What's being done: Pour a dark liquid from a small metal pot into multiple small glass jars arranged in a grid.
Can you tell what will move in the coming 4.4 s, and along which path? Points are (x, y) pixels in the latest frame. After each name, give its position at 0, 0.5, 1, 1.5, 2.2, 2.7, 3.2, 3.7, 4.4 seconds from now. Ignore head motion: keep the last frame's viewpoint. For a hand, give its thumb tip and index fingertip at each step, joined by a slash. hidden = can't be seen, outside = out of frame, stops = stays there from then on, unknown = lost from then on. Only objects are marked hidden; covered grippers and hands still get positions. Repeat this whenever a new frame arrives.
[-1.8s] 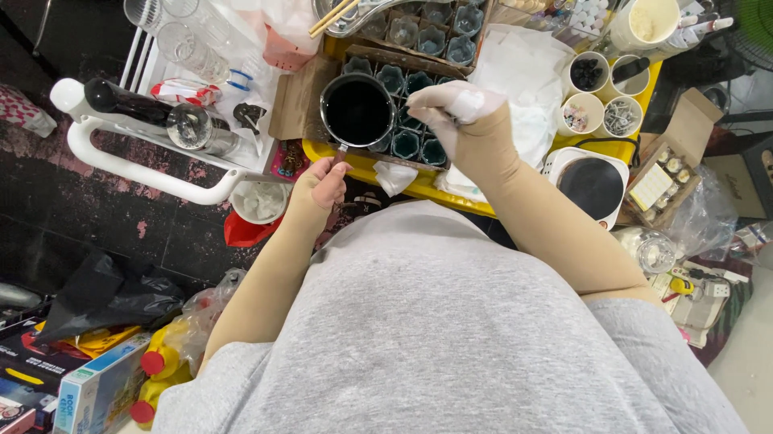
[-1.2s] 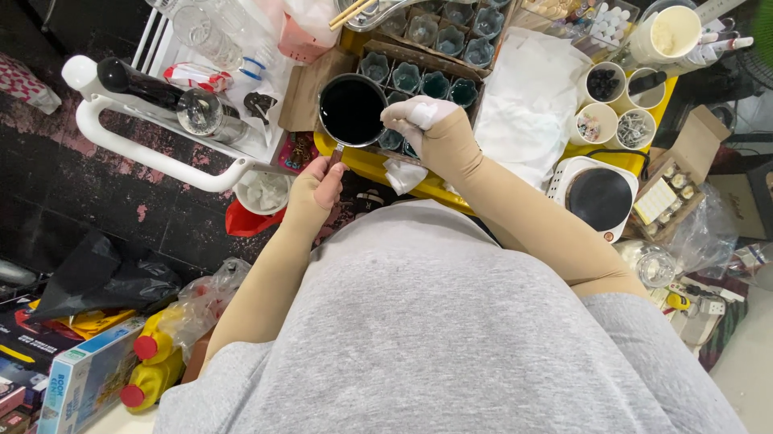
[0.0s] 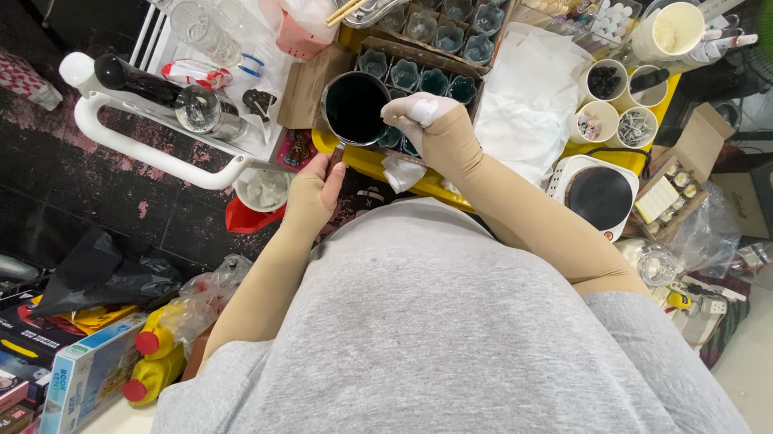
small metal pot with handle: (356, 108) (357, 109) (357, 110) (354, 105) (362, 73) (366, 70) stops
thin dark stirring stick: hidden hidden hidden (388, 100) hidden hidden hidden hidden (408, 45)
left hand: (341, 165)/(343, 162) (341, 165)/(342, 165) (341, 166)/(342, 164) (339, 161)/(347, 164) (352, 131)/(356, 133) (355, 130)/(356, 128) (356, 130)/(355, 123) (355, 130)/(354, 125) (356, 126)/(362, 131)
right hand: (395, 117)/(385, 111) (392, 120)/(385, 112) (392, 121)/(383, 114) (402, 104)/(398, 95) (405, 72)/(399, 63) (405, 73)/(396, 64) (406, 73)/(398, 63) (404, 73)/(396, 64) (419, 48)/(420, 36)

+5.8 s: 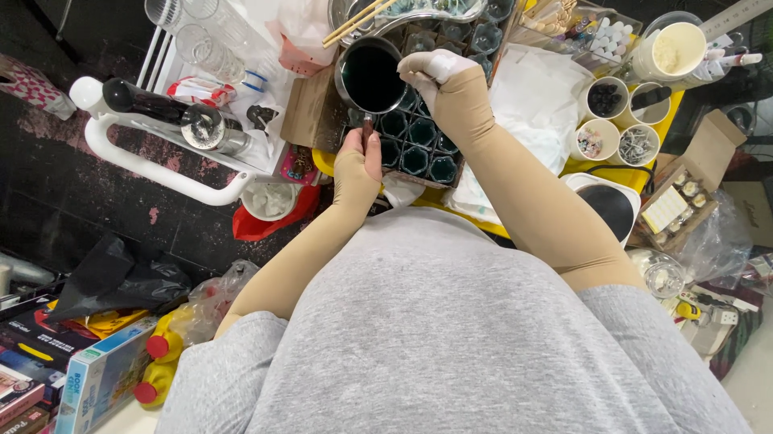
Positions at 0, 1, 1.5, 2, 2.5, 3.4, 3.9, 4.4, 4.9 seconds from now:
small metal pot with handle: (372, 76) (373, 74) (374, 75) (372, 74) (350, 78) (328, 84) (330, 81) stops
left hand: (376, 135)/(377, 135) (377, 135)/(377, 134) (377, 135)/(376, 133) (376, 134)/(377, 134) (351, 137)/(359, 137) (342, 142)/(347, 141) (346, 140)/(349, 140) stops
right hand: (415, 74)/(405, 66) (408, 74)/(404, 66) (413, 74)/(407, 66) (412, 75)/(406, 66) (427, 54)/(422, 46) (365, 73)/(357, 71) (366, 75)/(357, 72) stops

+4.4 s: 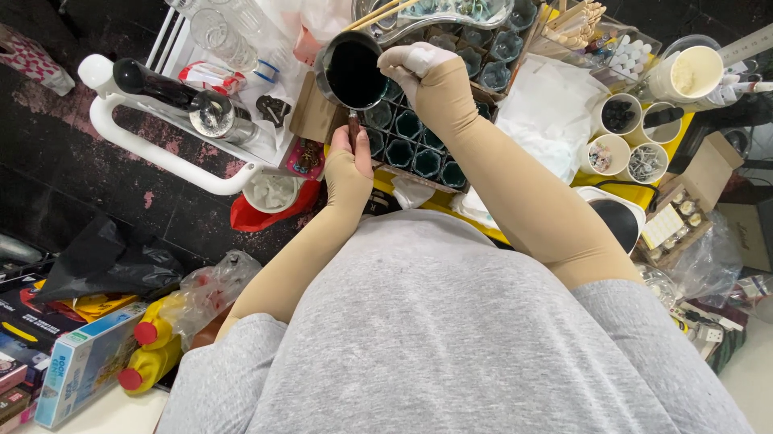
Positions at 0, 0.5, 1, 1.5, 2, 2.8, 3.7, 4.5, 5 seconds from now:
small metal pot with handle: (351, 71) (353, 70) (345, 74) (340, 95) (340, 98) (341, 98) (341, 96) (330, 102) (340, 90)
left hand: (364, 133)/(365, 130) (364, 131)/(363, 129) (349, 131)/(358, 133) (343, 153)/(351, 151) (343, 157)/(350, 157) (345, 156)/(347, 153) (344, 155)/(348, 152) (330, 158)/(339, 156) (342, 146)/(348, 146)
right hand: (391, 68)/(384, 62) (394, 70)/(385, 62) (399, 57)/(394, 50) (380, 106)/(369, 100) (379, 103)/(370, 98) (380, 105)/(370, 99) (381, 102)/(373, 97) (386, 101)/(376, 97) (383, 94)/(376, 89)

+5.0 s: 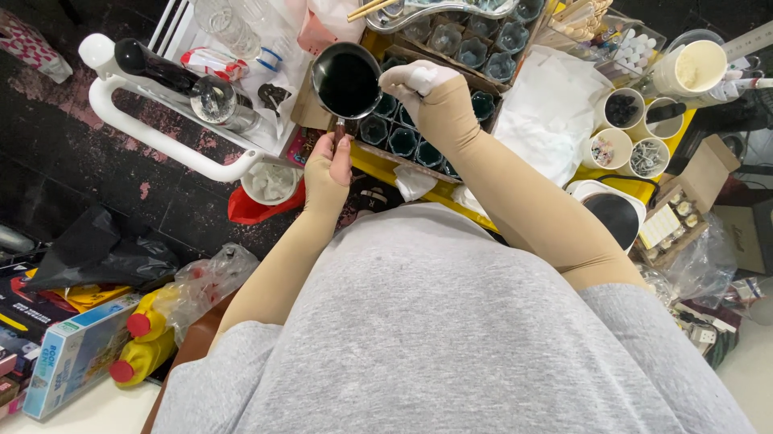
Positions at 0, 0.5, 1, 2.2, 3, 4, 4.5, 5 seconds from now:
small metal pot with handle: (347, 81) (351, 79) (352, 79) (340, 103) (342, 107) (345, 105) (340, 102) (340, 97)
left hand: (347, 138)/(353, 138) (351, 138)/(354, 136) (350, 139)/(353, 137) (334, 159)/(342, 159) (338, 165)/(341, 161) (339, 162)/(339, 157) (331, 157)/(339, 157) (332, 153)/(340, 152)
right hand: (391, 86)/(384, 80) (390, 86)/(379, 81) (391, 87)/(382, 81) (382, 121)/(373, 117) (383, 121)/(372, 117) (384, 119)/(375, 114) (399, 112)/(386, 105) (400, 119)/(390, 114)

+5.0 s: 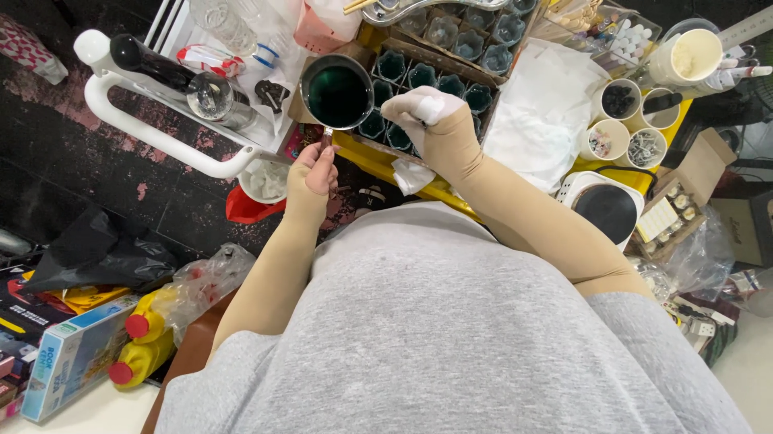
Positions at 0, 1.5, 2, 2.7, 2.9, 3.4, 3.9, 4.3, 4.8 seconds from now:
small metal pot with handle: (337, 93) (361, 78) (520, 17) (553, 2) outside (564, 1) stops
thin dark stirring stick: (379, 111) (470, 85) (613, 48) (598, 27) (588, 32) hidden hidden hidden hidden
left hand: (330, 149)/(338, 148) (342, 143)/(353, 146) (478, 83)/(481, 89) (513, 63)/(510, 67) (512, 60)/(507, 63) (518, 58)/(511, 58) stops
right hand: (398, 113)/(388, 108) (511, 70)/(515, 67) (650, 41)/(662, 33) (610, 23)/(618, 11) (596, 29)/(604, 18) (596, 27)/(605, 15) (600, 29)/(608, 19) stops

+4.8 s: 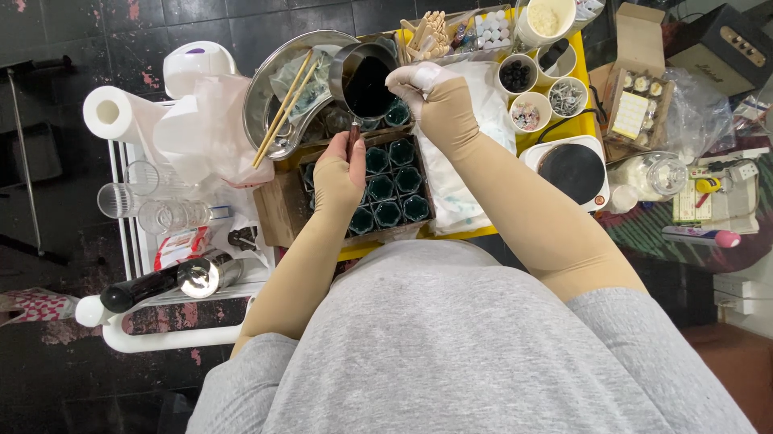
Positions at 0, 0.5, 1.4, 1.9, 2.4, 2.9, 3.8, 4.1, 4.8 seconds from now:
small metal pot with handle: (365, 81) (364, 79) (354, 65) (352, 50) stops
thin dark stirring stick: hidden hidden (400, 76) (389, 62) (387, 62) (386, 61) (385, 61) hidden hidden
left hand: (360, 142)/(358, 138) (360, 142)/(359, 136) (351, 124)/(358, 125) (349, 113)/(353, 113) (350, 113)/(350, 110) stops
right hand: (393, 89)/(392, 82) (395, 88)/(394, 80) (408, 58)/(405, 47) (396, 51)/(393, 41) (391, 49)/(388, 39) stops

